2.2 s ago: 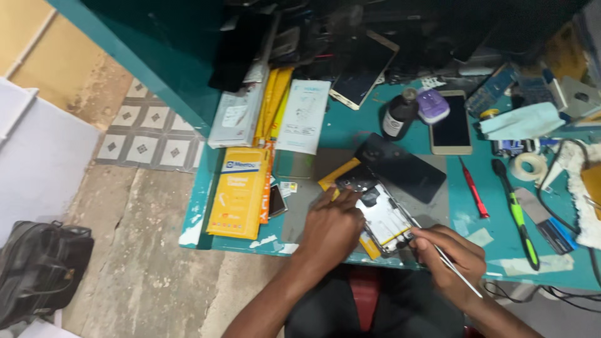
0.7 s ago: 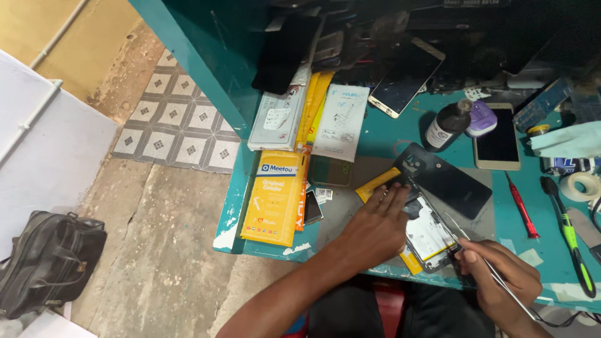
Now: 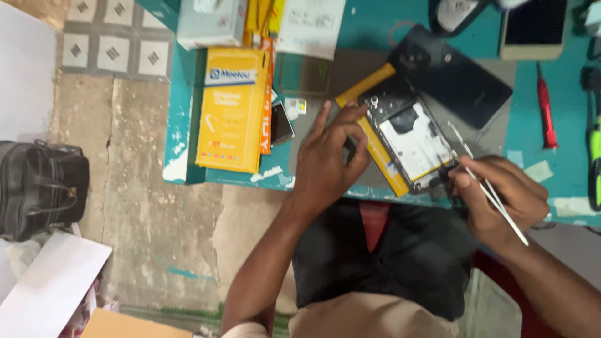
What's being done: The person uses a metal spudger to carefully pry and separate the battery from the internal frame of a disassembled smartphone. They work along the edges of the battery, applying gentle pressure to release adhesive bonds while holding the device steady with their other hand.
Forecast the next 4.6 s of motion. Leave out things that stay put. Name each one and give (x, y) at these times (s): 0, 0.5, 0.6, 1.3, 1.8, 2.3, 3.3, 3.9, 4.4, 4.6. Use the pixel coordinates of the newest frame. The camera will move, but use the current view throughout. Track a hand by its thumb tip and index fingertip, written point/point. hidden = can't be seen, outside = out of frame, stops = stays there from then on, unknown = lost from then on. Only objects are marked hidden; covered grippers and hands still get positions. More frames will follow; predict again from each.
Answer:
metal tweezers: (486, 184) (480, 187) (478, 185) (445, 176) (434, 162) (416, 166) (401, 155) (401, 159) (404, 159) (409, 163)
opened smartphone with exposed battery: (409, 133) (408, 128) (408, 126) (396, 101) (383, 98) (380, 93) (380, 92) (382, 98) (384, 103) (385, 104)
left hand: (364, 141)/(357, 134) (374, 139)/(365, 130) (376, 139)/(363, 132) (379, 128)/(353, 75) (366, 128)/(345, 81) (365, 122)/(347, 78) (366, 121)/(347, 80) (368, 126)/(346, 80) (369, 130)/(346, 85) (371, 131)/(348, 85)
right hand: (459, 173)/(463, 160) (457, 174)/(457, 156) (456, 170)/(454, 155) (429, 179)/(434, 159) (419, 150)/(420, 141) (405, 152)/(400, 141) (384, 142)/(385, 133) (392, 143)/(386, 136) (393, 146)/(390, 135) (394, 147)/(393, 138)

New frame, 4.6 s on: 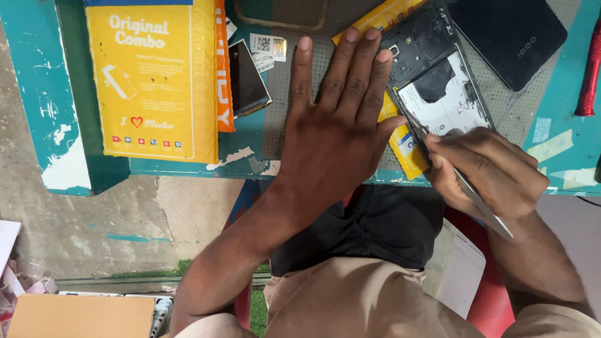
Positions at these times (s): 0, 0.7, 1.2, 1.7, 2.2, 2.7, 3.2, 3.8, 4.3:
metal tweezers: (456, 170) (450, 168) (449, 165) (445, 163) (447, 163) (443, 159) (445, 161) (450, 164) (453, 163)
right hand: (433, 144)/(436, 134) (432, 141)/(430, 130) (429, 140)/(431, 126) (425, 137)/(425, 123) (427, 135)/(427, 125) (423, 132)/(422, 119) (423, 133)/(423, 118) (424, 135)/(427, 123) (427, 136)/(429, 125)

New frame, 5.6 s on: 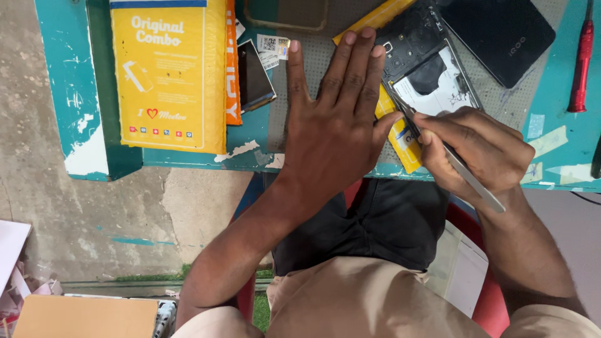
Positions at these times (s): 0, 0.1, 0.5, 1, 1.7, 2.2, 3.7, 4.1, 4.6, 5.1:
metal tweezers: (446, 147) (445, 147) (444, 145) (440, 147) (447, 150) (439, 150) (454, 155) (499, 156) (541, 177) (558, 163)
opened smartphone with exposed battery: (429, 76) (430, 75) (429, 73) (429, 74) (431, 75) (430, 76) (435, 82) (442, 100) (457, 116) (460, 113)
left hand: (400, 112)/(374, 50) (401, 112)/(374, 47) (400, 112)/(375, 48) (400, 113)/(375, 47) (403, 113)/(374, 49) (401, 112)/(374, 48) (388, 103)/(381, 51) (390, 99)/(395, 91) (412, 110)/(412, 108) (419, 107)/(417, 89)
right hand: (424, 123)/(423, 111) (424, 123)/(425, 111) (422, 121)/(422, 108) (417, 122)/(417, 109) (425, 125)/(425, 111) (419, 125)/(418, 111) (437, 127)/(436, 116) (483, 133)/(486, 117) (532, 148)/(520, 131) (550, 143)/(538, 122)

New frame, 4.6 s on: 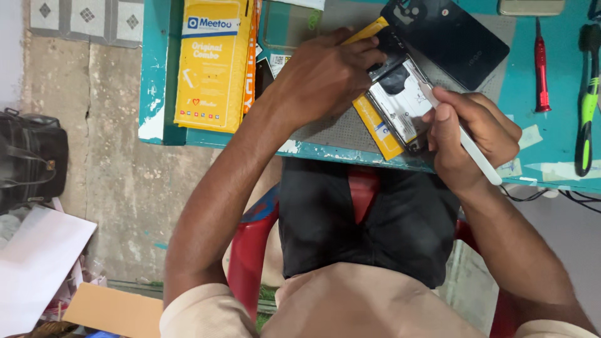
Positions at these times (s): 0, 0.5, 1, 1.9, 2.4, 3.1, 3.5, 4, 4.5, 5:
metal tweezers: (455, 129) (468, 117) (453, 126) (458, 124) (456, 126) (454, 125) (452, 120) (445, 114) (442, 107) (492, 111)
opened smartphone with exposed battery: (398, 92) (403, 92) (407, 88) (408, 85) (410, 86) (409, 85) (402, 79) (396, 76) (391, 71) (392, 69)
left hand: (362, 88)/(363, 87) (368, 86)/(369, 75) (367, 79)/(375, 57) (369, 96)/(374, 78) (375, 90)/(372, 88) (391, 107)/(387, 98) (365, 133)/(356, 132) (350, 93)/(349, 69) (371, 106)/(357, 68) (382, 113)/(341, 54)
right hand: (442, 104)/(435, 94) (454, 98)/(449, 86) (416, 142)/(429, 106) (410, 151)/(437, 105) (409, 151)/(435, 107) (408, 147)/(435, 103) (406, 142)/(432, 102) (402, 139)/(423, 95) (396, 135)/(421, 91) (464, 102)/(483, 72)

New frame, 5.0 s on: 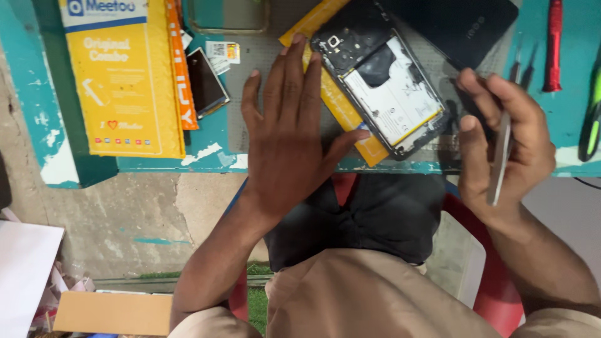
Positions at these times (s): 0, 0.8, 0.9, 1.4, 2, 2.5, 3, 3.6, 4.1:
metal tweezers: (505, 131) (483, 120) (479, 117) (525, 150) (535, 132) (549, 138) (512, 179) (454, 197) (435, 191)
opened smartphone with exposed battery: (377, 77) (374, 89) (370, 87) (384, 99) (375, 105) (381, 115) (359, 117) (341, 108) (343, 103)
small yellow padded envelope: (347, 92) (347, 92) (347, 92) (372, 103) (366, 94) (360, 107) (344, 113) (338, 111) (338, 111)
left hand: (367, 132)/(308, 59) (362, 140)/(319, 60) (363, 143)/(323, 58) (363, 124)/(426, 75) (360, 159)/(412, 77) (401, 160)/(389, 79) (388, 161)/(376, 75) (378, 152)/(364, 71) (386, 145)/(365, 69)
right hand: (469, 117)/(496, 79) (428, 135)/(459, 85) (426, 134)/(456, 83) (488, 136)/(504, 100) (567, 134)/(518, 84) (600, 152)/(542, 76) (505, 175)/(495, 136) (443, 164)/(446, 150) (428, 164)/(428, 156)

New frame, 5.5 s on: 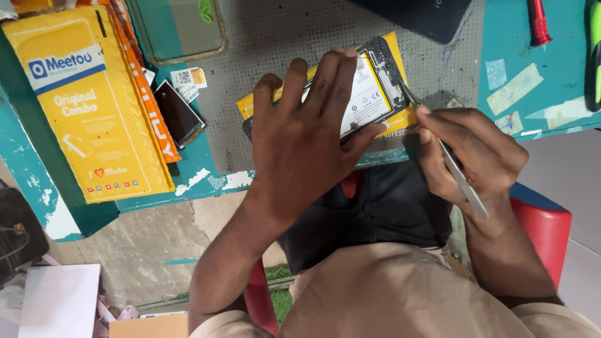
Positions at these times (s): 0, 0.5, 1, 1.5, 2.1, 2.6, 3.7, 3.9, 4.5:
metal tweezers: (444, 151) (451, 160) (448, 155) (462, 163) (452, 162) (448, 160) (451, 158) (456, 158) (451, 145)
opened smartphone with exposed battery: (327, 96) (329, 96) (329, 96) (331, 99) (331, 99) (331, 98) (331, 97) (331, 97) (329, 79)
left hand: (380, 130)/(347, 54) (380, 128)/(347, 53) (380, 131)/(347, 54) (381, 131)/(348, 58) (381, 132)/(348, 59) (382, 130)/(348, 57) (383, 127)/(348, 54) (381, 129)/(343, 61) (382, 109)/(342, 41)
right hand: (426, 120)/(427, 106) (434, 128)/(435, 119) (428, 122)/(427, 109) (437, 130)/(440, 119) (430, 127)/(432, 117) (428, 124)/(427, 112) (429, 123)/(431, 113) (433, 125)/(435, 113) (436, 113)/(434, 105)

